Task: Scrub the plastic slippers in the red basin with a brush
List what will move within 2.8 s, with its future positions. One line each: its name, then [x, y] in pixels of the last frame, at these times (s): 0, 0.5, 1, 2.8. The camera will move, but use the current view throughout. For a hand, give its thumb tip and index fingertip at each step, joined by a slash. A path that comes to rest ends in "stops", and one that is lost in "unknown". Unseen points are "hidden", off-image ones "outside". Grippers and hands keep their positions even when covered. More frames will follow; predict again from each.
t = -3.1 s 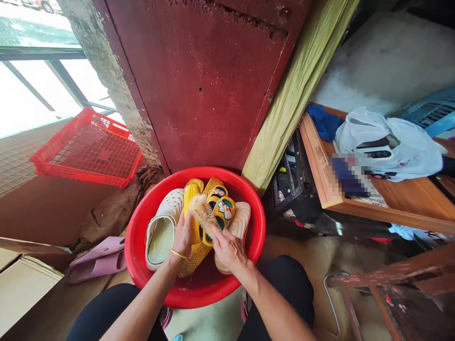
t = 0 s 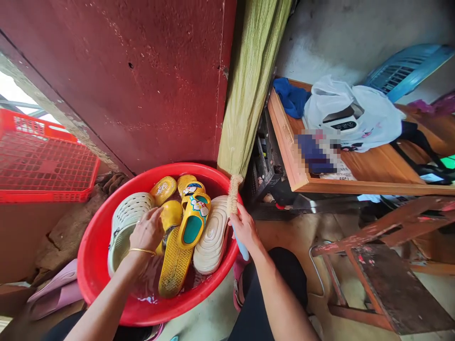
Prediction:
scrubbing brush with pale bristles: [234, 197] [236, 200] [233, 201] [199, 184]
cream ribbed clog: [212, 235] [220, 221] hidden [173, 231]
left hand: [166, 222]/[171, 213] [225, 237]/[216, 216] unknown
right hand: [233, 214]/[233, 203] [235, 217]/[235, 205] [233, 216]/[233, 205] [205, 207]/[198, 196]

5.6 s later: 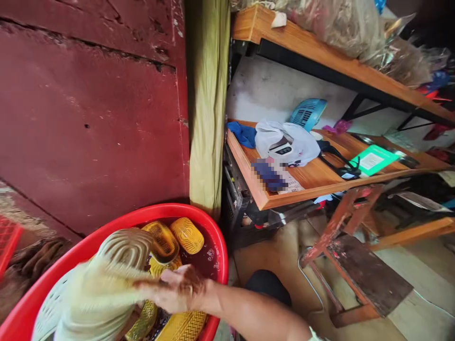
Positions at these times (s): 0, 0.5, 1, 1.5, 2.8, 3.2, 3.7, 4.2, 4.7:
scrubbing brush with pale bristles: [114, 284] [176, 229] [173, 254] [162, 278] [179, 278] [171, 236] [164, 250] [155, 267] [152, 244]
cream ribbed clog: hidden hidden hidden [143, 260] [152, 256] [154, 259] [153, 232] [80, 243] [97, 265]
right hand: [156, 295]/[138, 285] [188, 253]/[178, 243] [191, 268]/[180, 261] [173, 285]/[164, 283] [201, 287]/[189, 286] [190, 256]/[177, 248] [183, 245]/[176, 235] [172, 273]/[162, 260] [173, 271]/[158, 261]

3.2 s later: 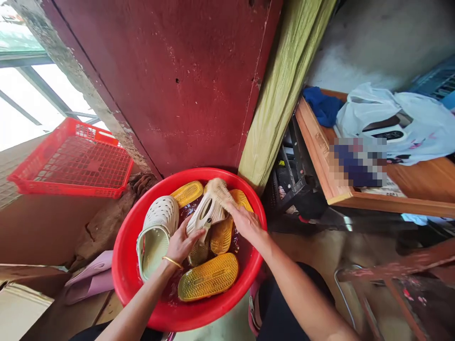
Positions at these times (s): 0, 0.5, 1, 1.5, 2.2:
scrubbing brush with pale bristles: [223, 197] [217, 206] [210, 217] [210, 198] [207, 202]
cream ribbed clog: [208, 210] [214, 188] [169, 179] [175, 199] [169, 204]
left hand: [206, 230]/[198, 218] [195, 235]/[181, 205] [178, 212]/[176, 196] [172, 207]/[179, 203] [158, 208]/[170, 199]
right hand: [236, 220]/[226, 209] [234, 208]/[229, 198] [221, 227]/[215, 214] [222, 226]/[212, 213] [230, 218]/[216, 211]

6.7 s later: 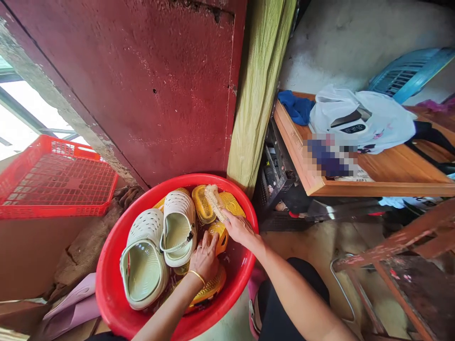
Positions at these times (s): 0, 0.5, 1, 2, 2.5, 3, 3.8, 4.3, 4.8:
scrubbing brush with pale bristles: [215, 202] [201, 214] [180, 225] [179, 215] [154, 250] [213, 204] [216, 203] [214, 202] [199, 213]
yellow slide with teal insole: [216, 239] [196, 235] [179, 242] hidden hidden [166, 222] stops
yellow slide with textured sole: [208, 286] [208, 286] [208, 286] [208, 286] [208, 286] [208, 286] [208, 265] [203, 256] [176, 251]
left hand: [214, 258]/[216, 235] [189, 244]/[186, 228] [175, 230]/[176, 223] unknown
right hand: [225, 221]/[222, 209] [220, 240]/[209, 226] [213, 237]/[202, 226] [207, 240]/[195, 229] [201, 242]/[188, 235] [220, 226]/[220, 209] [223, 225]/[221, 210] [223, 225]/[221, 210] [218, 229]/[209, 220]

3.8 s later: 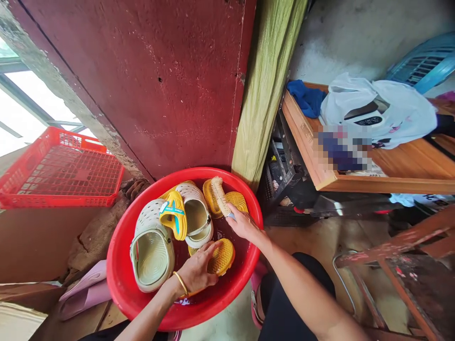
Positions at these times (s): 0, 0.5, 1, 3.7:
scrubbing brush with pale bristles: [220, 197] [219, 196] [205, 206] [191, 213]
yellow slide with textured sole: [215, 258] [216, 248] [191, 241] [151, 224]
left hand: [212, 282]/[223, 244] [201, 265]/[205, 223] [184, 252]/[188, 213] [130, 217]/[150, 206]
right hand: [228, 220]/[226, 205] [228, 219]/[226, 204] [223, 223]/[214, 214] [214, 231]/[202, 225]

